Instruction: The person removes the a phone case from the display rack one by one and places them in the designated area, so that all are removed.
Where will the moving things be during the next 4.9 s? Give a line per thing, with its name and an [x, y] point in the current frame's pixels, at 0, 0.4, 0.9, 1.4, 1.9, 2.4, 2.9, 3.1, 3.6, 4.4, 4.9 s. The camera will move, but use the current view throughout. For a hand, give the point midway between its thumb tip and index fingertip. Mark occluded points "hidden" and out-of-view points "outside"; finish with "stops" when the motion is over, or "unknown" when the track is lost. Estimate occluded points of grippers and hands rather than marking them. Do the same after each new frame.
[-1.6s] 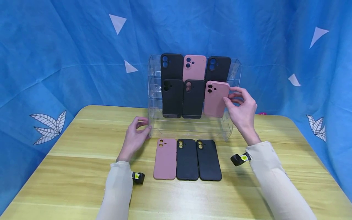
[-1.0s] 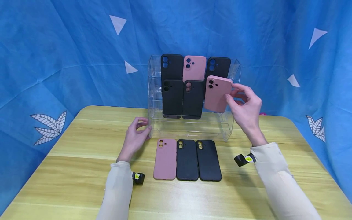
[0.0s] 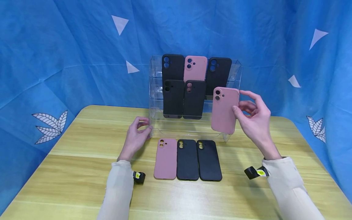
pink phone case: [225, 111] [228, 127] [232, 144] [234, 153] [233, 154] [234, 159] [233, 162] [232, 163] [231, 163] stops
right hand: [237, 100] [238, 115] [240, 131] [240, 138] [239, 139] [240, 143] [238, 148] [236, 149] [235, 150] [235, 131] [229, 117]

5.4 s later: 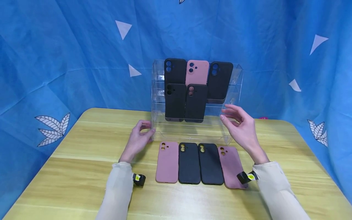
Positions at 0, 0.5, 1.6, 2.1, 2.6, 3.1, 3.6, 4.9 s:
black phone case: [196, 103] [196, 103] [196, 103] [196, 103] [196, 103] [198, 100] [203, 98] [216, 119]
right hand: [223, 111] [217, 107] [207, 102] [207, 101] [206, 102] [209, 100] [215, 98] [227, 116]

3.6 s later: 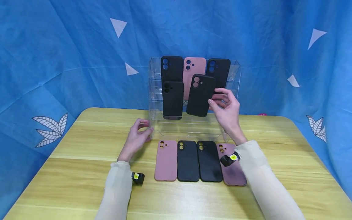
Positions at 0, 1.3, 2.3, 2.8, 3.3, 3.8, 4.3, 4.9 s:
black phone case: [201, 95] [214, 117] [233, 131] [245, 139] [251, 146] [253, 154] [254, 159] [253, 164]
right hand: [212, 96] [225, 113] [243, 127] [255, 134] [260, 141] [259, 146] [258, 150] [258, 156]

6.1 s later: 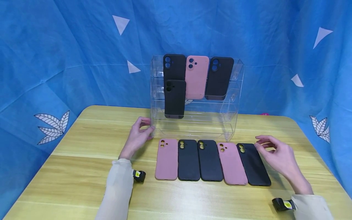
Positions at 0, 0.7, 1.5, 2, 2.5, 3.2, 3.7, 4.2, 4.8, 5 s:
right hand: [255, 141] [243, 127] [223, 114] [214, 109] [206, 104] [196, 101] [190, 100] [184, 100] stops

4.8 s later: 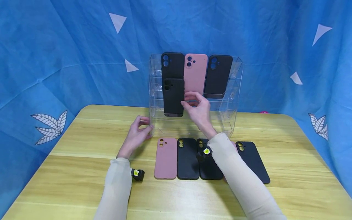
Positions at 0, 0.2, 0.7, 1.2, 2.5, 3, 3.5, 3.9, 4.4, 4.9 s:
black phone case: [174, 98] [174, 98] [177, 95] [182, 97] [210, 113] [223, 120] [237, 127] [250, 132] [264, 141] [272, 151]
right hand: [184, 98] [184, 99] [187, 97] [192, 97] [222, 111] [234, 116] [247, 123] [259, 126] [272, 134] [279, 142]

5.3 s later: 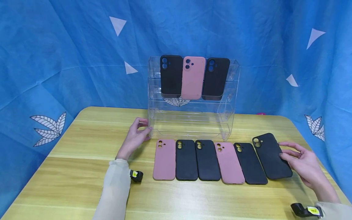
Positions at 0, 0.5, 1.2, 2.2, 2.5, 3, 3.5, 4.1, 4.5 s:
black phone case: [272, 156] [271, 160] [270, 163] [273, 161] stops
left hand: [152, 124] [152, 124] [152, 124] [152, 124] [152, 124] [151, 121] [147, 97] [159, 75] [162, 73]
right hand: [277, 148] [274, 153] [276, 155] [269, 137] [262, 134] [250, 124] [240, 114] [235, 108] [233, 107]

